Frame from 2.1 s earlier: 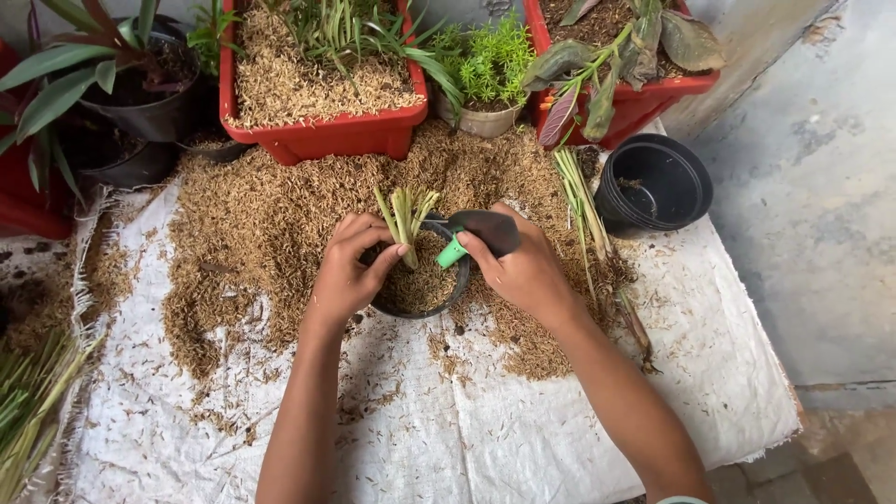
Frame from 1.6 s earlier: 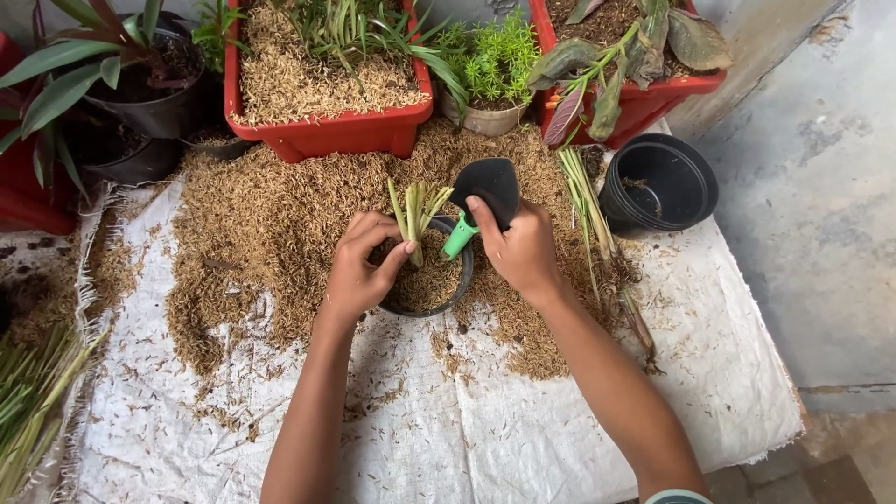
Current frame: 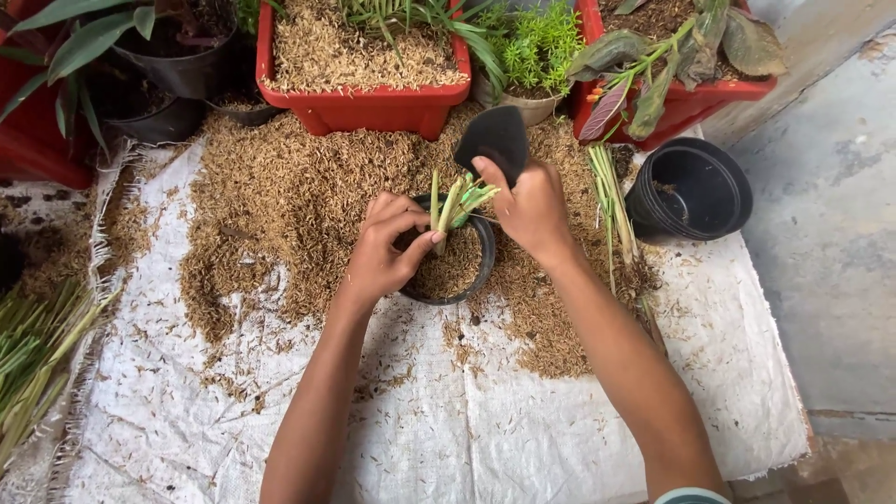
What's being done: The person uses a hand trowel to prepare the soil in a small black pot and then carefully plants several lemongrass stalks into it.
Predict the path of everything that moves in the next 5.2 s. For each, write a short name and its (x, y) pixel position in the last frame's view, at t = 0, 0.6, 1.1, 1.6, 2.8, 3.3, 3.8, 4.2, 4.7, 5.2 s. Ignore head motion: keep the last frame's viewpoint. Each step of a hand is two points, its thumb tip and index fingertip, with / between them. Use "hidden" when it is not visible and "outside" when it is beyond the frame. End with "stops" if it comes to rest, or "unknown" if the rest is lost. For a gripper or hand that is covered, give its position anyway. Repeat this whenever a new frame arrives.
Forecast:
black hand trowel with green handle: (484, 165) (503, 226) (475, 269) (441, 259) (509, 242) (509, 199) (502, 166) (462, 148) (466, 170) (505, 192)
right hand: (475, 161)/(491, 199) (493, 214)/(507, 260) (468, 260)/(460, 266) (434, 260)/(422, 257) (497, 237)/(509, 274) (496, 189)/(515, 242) (486, 155)/(500, 208) (448, 143)/(471, 189) (460, 179)/(467, 211) (499, 184)/(515, 227)

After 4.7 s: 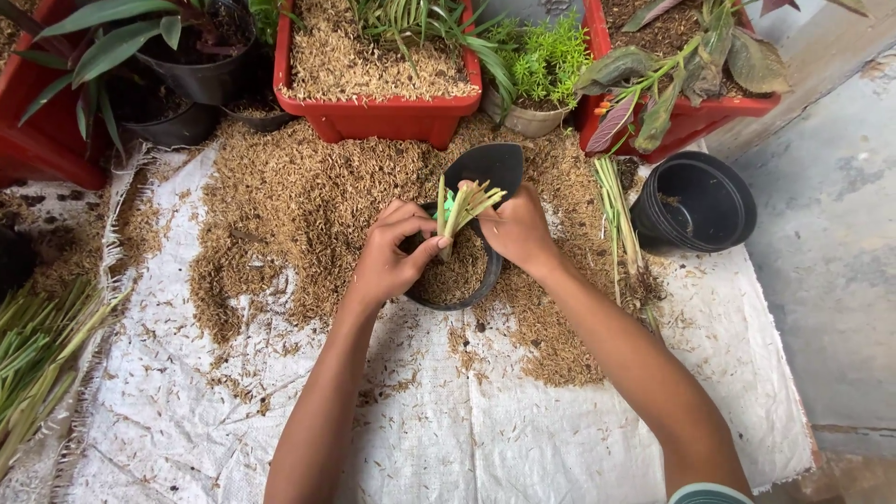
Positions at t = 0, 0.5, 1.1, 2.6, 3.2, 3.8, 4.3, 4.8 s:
black hand trowel with green handle: (475, 178) (513, 200) (517, 268) (459, 271) (516, 226) (482, 172) (437, 184) (434, 174)
right hand: (469, 186)/(475, 219) (507, 192)/(523, 234) (511, 258)/(501, 260) (450, 268)/(437, 263) (505, 220)/(529, 263) (468, 174)/(483, 198) (429, 189)/(467, 222) (409, 176)/(452, 208)

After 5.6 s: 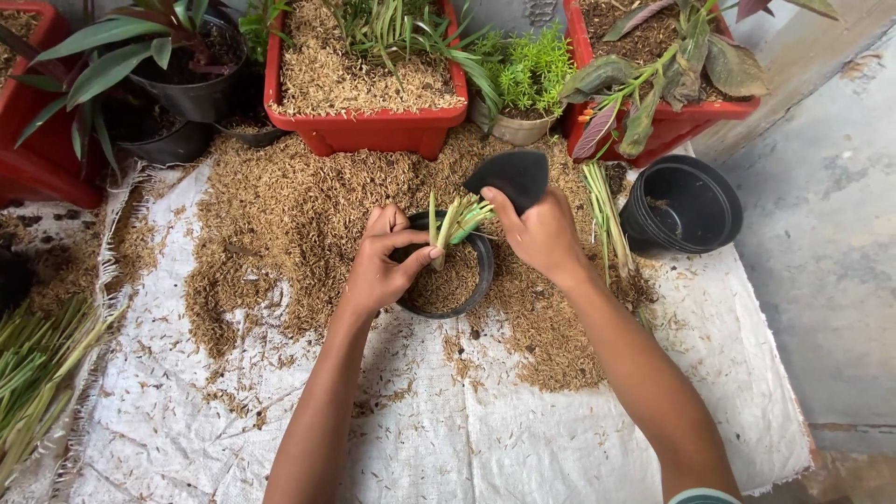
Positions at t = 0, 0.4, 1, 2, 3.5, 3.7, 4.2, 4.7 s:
black hand trowel with green handle: (496, 192) (499, 230) (491, 243) (548, 183) (548, 234) (543, 235) (542, 234) (530, 232)
right hand: (479, 182)/(510, 224) (488, 224)/(514, 257) (478, 243)/(486, 261) (551, 219)/(554, 201) (556, 259)/(555, 261) (551, 253)/(544, 258) (555, 255)/(543, 258) (542, 267)/(536, 260)

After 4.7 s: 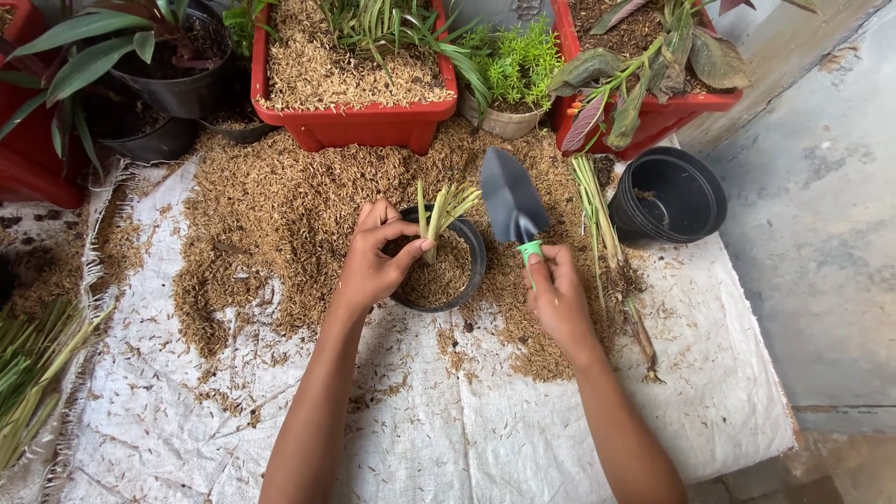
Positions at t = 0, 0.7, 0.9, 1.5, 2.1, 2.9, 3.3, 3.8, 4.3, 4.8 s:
black hand trowel with green handle: (521, 224) (541, 228) (573, 221) (526, 235) (508, 244) (505, 243) (538, 228) (563, 228) (537, 226) (496, 242)
right hand: (534, 259)/(527, 252) (551, 262)/(552, 256) (576, 256)/(578, 251) (538, 253)/(527, 253) (527, 270)/(513, 265) (522, 268)/(522, 254) (552, 255)/(553, 246) (564, 265)/(567, 256) (550, 250)/(537, 246) (523, 276)/(513, 263)

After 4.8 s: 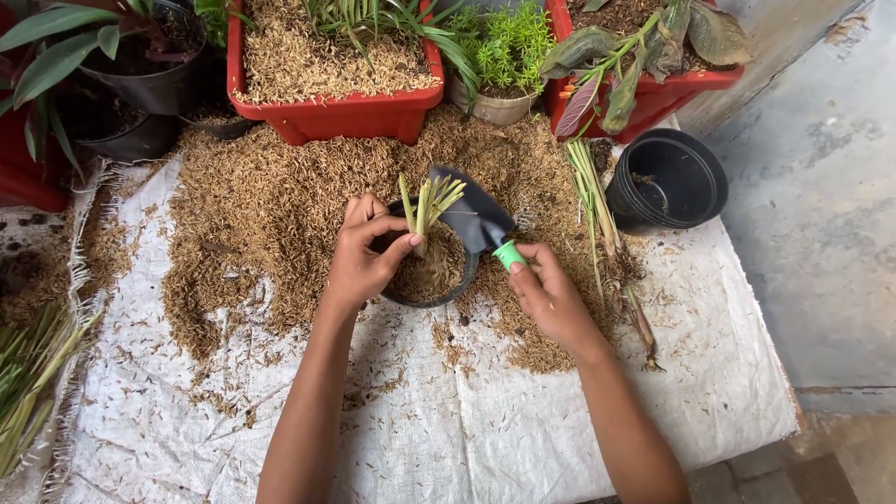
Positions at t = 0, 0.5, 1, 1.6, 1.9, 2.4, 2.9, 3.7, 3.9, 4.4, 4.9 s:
black hand trowel with green handle: (489, 232) (513, 227) (574, 208) (525, 223) (522, 222) (488, 223) (515, 222) (513, 226) (515, 228) (505, 231) (503, 189)
right hand: (517, 266)/(507, 253) (529, 259)/(530, 249) (577, 246)/(583, 237) (538, 244)/(523, 241) (539, 246)/(522, 246) (512, 265)/(506, 249) (531, 258)/(534, 247) (522, 256)/(518, 256) (532, 251)/(516, 250) (524, 261)/(509, 258) (515, 235)/(496, 228)

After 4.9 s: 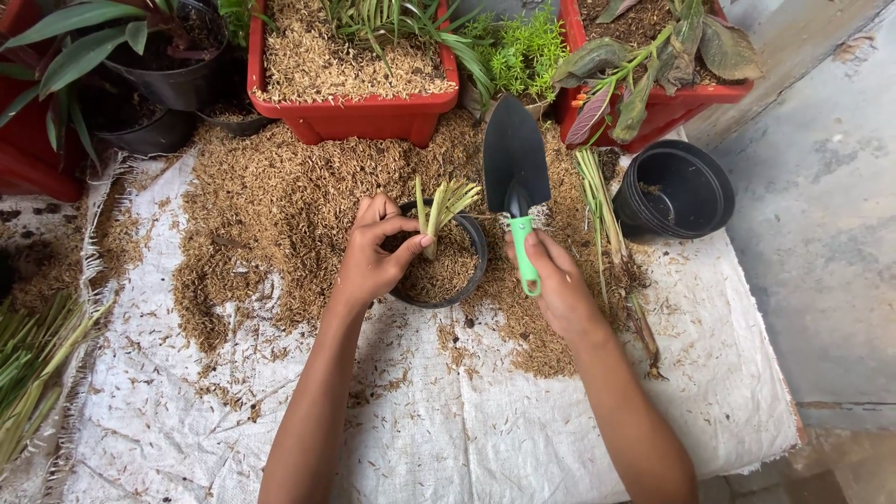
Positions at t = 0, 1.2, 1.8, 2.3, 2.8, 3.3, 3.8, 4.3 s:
black hand trowel with green handle: (517, 192) (511, 194) (531, 246) (490, 277) (497, 261) (513, 176) (463, 158) (428, 174)
right hand: (527, 238)/(508, 230) (490, 191)/(490, 217) (510, 235)/(497, 231) (464, 269)/(446, 256) (477, 262)/(472, 263) (492, 169)/(483, 179) (435, 167)/(430, 163) (409, 197)/(413, 207)

